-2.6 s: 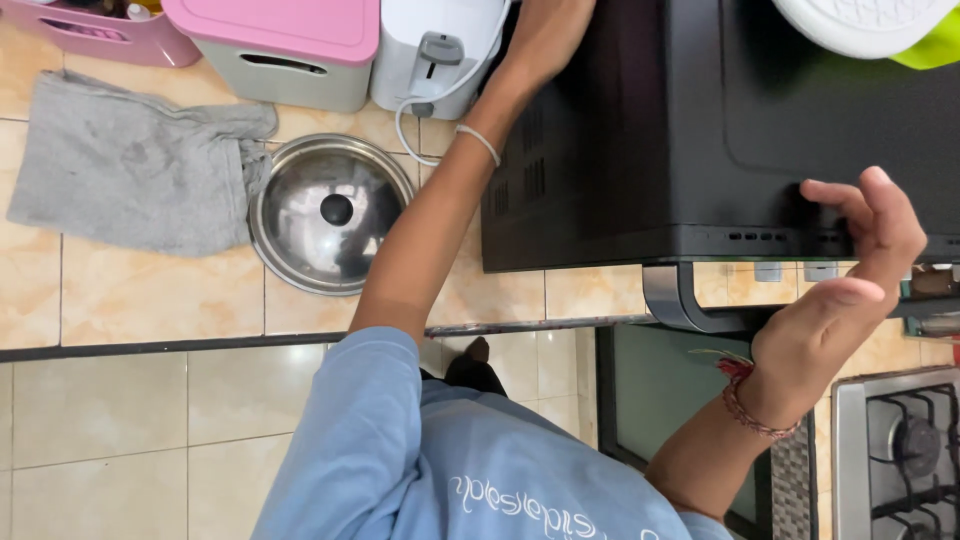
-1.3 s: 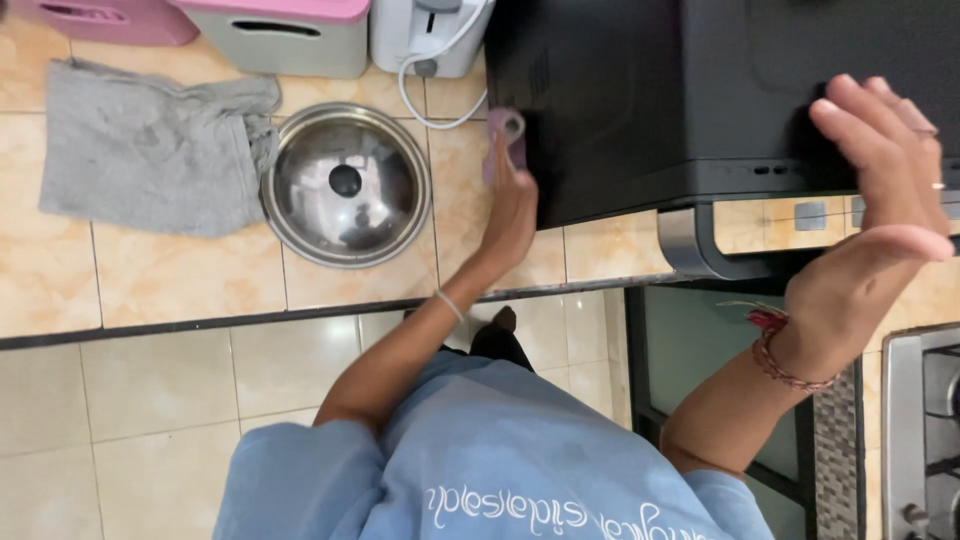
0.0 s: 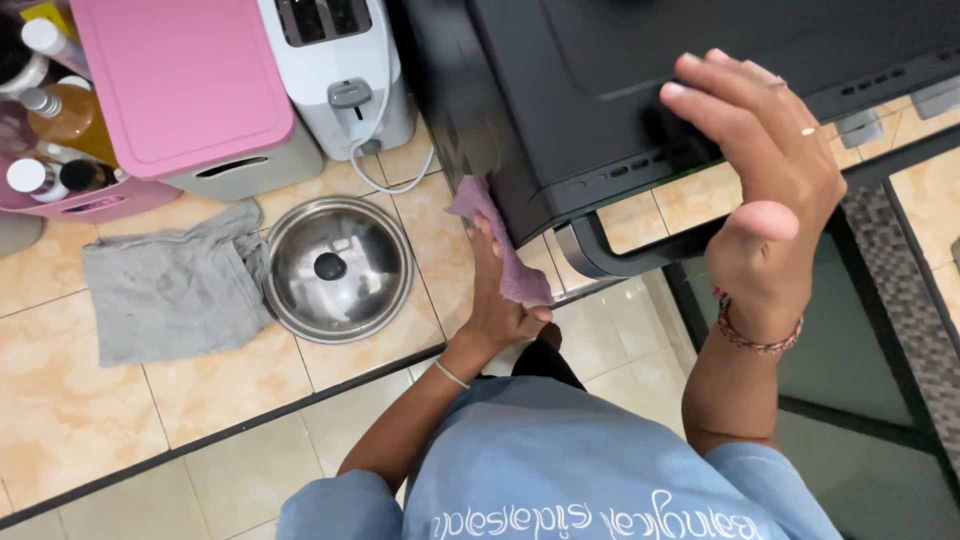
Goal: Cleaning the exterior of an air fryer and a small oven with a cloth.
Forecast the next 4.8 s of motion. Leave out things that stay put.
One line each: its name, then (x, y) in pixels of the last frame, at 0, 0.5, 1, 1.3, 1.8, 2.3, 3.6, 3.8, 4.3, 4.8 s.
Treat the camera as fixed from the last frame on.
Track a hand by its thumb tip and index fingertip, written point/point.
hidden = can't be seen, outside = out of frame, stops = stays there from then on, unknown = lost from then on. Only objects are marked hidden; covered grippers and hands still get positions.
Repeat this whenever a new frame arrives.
purple cleaning cloth: (499, 243) (453, 257) (618, 201) (797, 134) (737, 180) (517, 231) (500, 214) (477, 227) (590, 206) (666, 195)
left hand: (548, 314)/(494, 238) (560, 266)/(491, 243) (693, 210)/(642, 195) (829, 171)/(837, 121) (755, 211)/(746, 175) (585, 208)/(548, 195) (593, 194)/(525, 177) (521, 213)/(464, 219) (566, 206)/(556, 179) (596, 205)/(648, 187)
right hand: (761, 224)/(670, 104) outside outside outside outside outside outside/(941, 143) outside/(934, 123) (959, 114)/(945, 64) outside

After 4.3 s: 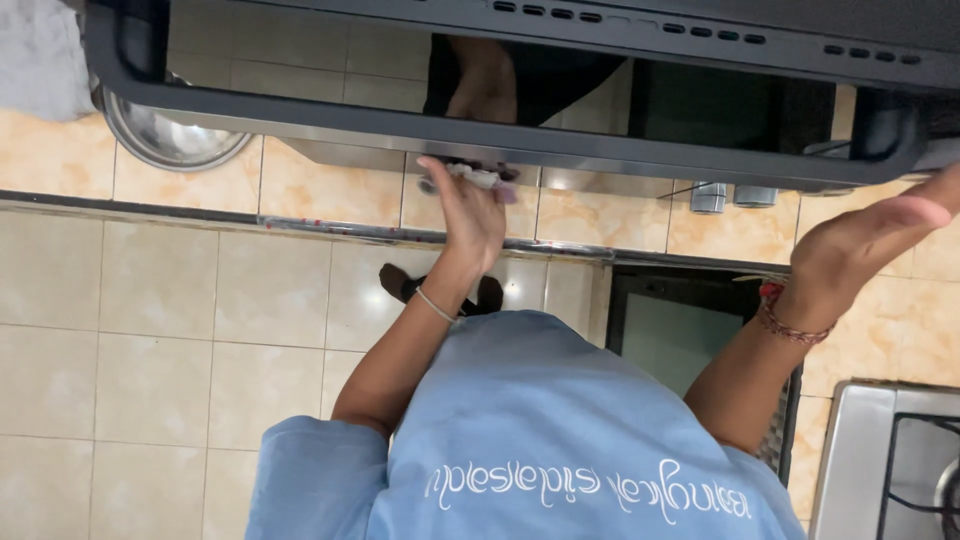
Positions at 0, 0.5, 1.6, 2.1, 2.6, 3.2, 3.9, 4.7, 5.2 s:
purple cleaning cloth: (477, 179) (565, 196) (742, 157) (620, 167) (297, 166) (724, 239) (399, 204) (431, 151) (269, 191)
left hand: (420, 165)/(466, 137) (459, 177)/(560, 182) (768, 277)/(778, 186) (646, 202)/(624, 163) (424, 166)/(340, 150) (660, 257)/(658, 240) (467, 223)/(447, 204) (482, 166)/(464, 151) (448, 331)/(385, 202)
right hand: (922, 220)/outside (925, 235)/outside (913, 248)/outside (959, 303)/outside outside (940, 304)/outside (945, 306)/outside (932, 305)/outside (914, 273)/outside

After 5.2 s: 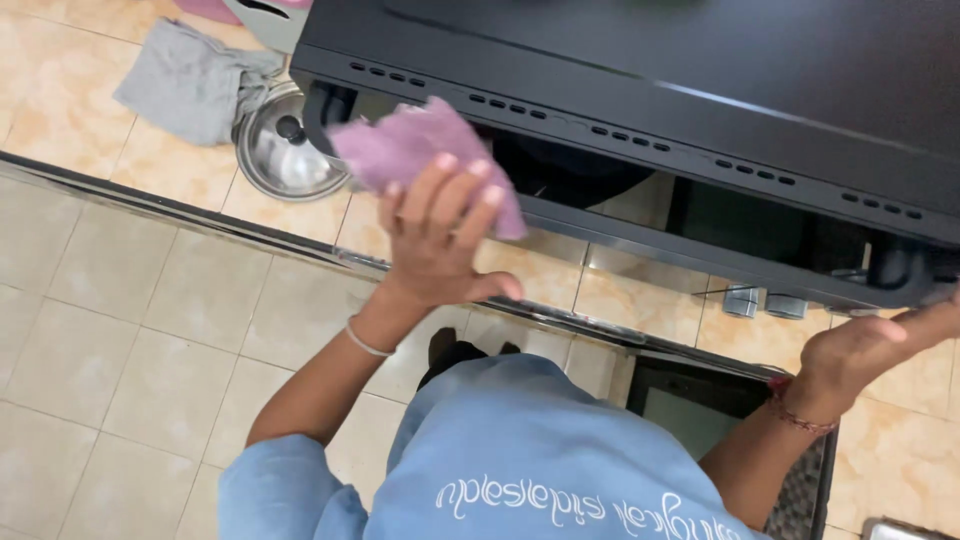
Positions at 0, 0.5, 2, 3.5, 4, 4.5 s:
purple cleaning cloth: (423, 158) (553, 221) (687, 271) outside outside outside
left hand: (514, 294)/(496, 184) (578, 283)/(595, 229) (298, 203)/(305, 146) outside unknown
right hand: (889, 332)/outside (771, 324)/(882, 284) (665, 276)/(733, 264) outside outside outside

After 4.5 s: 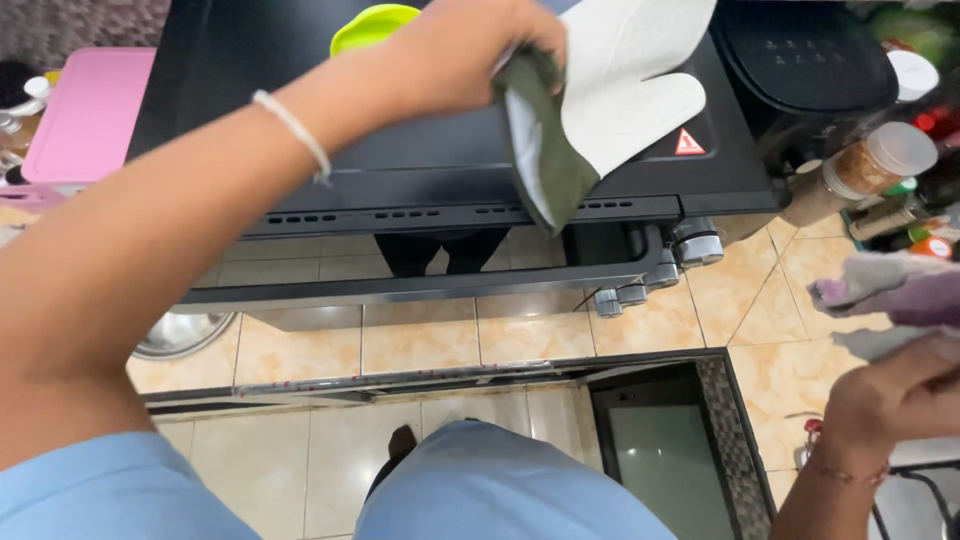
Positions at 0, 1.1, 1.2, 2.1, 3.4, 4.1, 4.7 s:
purple cleaning cloth: (893, 293) outside outside (548, 18) hidden (587, 219) (649, 169)
white oven mitt with olive cuff: (603, 93) (542, 104) (545, 101) (535, 100) (533, 152) (520, 124) (464, 142)
left hand: (526, 88)/(554, 80) (507, 233)/(520, 167) (505, 233)/(515, 166) (498, 227)/(487, 185) (489, 227)/(470, 151) (471, 226)/(427, 126) (475, 222)/(449, 117)
right hand: (948, 343)/(898, 321) (584, 2)/(585, 6) unknown

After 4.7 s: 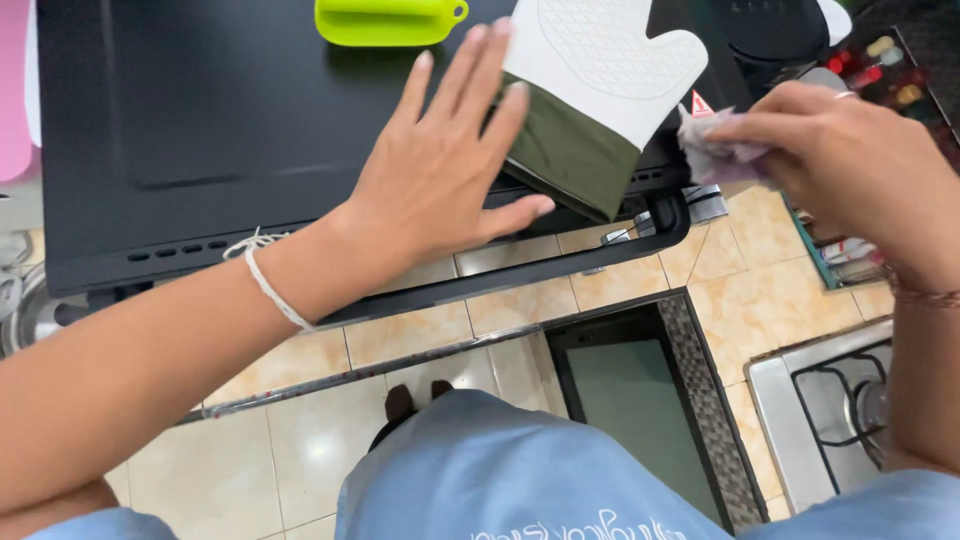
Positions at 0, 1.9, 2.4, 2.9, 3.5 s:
purple cleaning cloth: (720, 147) (642, 128) (572, 110) (579, 113) (614, 14)
white oven mitt with olive cuff: (593, 90) (593, 90) (593, 90) (593, 90) (546, 107)
lime green silicone pot grip: (384, 18) (384, 18) hidden hidden outside
left hand: (544, 206)/(516, 85) (503, 262)/(459, 142) unknown
right hand: (753, 161)/(713, 138) (635, 146)/(637, 103) (579, 107)/(583, 87) (577, 121)/(589, 90) (637, 12)/(643, 17)

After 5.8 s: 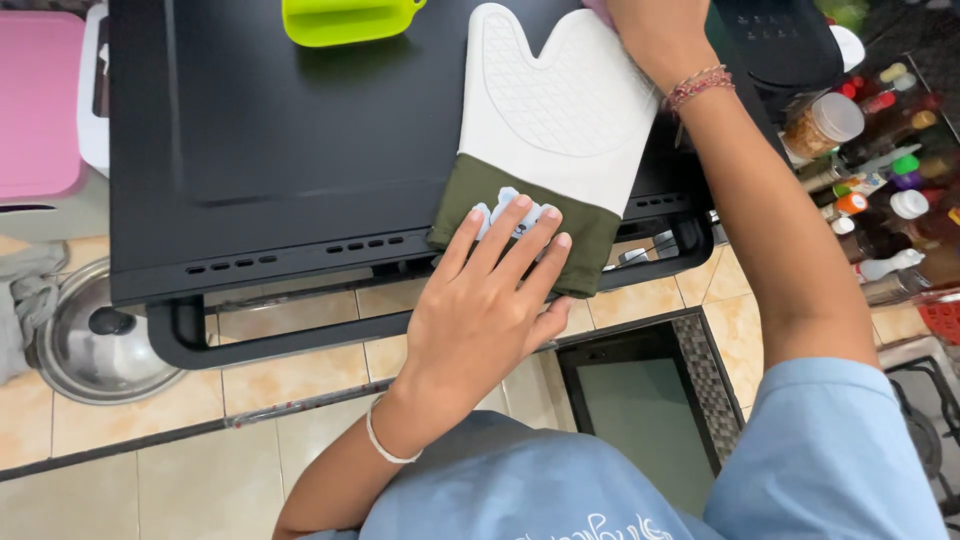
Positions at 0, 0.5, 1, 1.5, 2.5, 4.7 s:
purple cleaning cloth: (598, 9) (528, 127) (500, 1) (551, 183) (553, 198) (651, 151)
white oven mitt with olive cuff: (546, 150) (552, 179) (552, 174) (563, 152) (562, 113) (577, 130)
left hand: (563, 296)/(556, 238) (563, 326)/(561, 263) (569, 333)/(564, 270) (575, 327)/(514, 227) (603, 261)/(458, 146) (606, 271)/(519, 162)
right hand: outside/(627, 14) (518, 138)/(535, 107) outside (540, 198)/(570, 172) (542, 202)/(579, 177) (620, 143)/(634, 123)

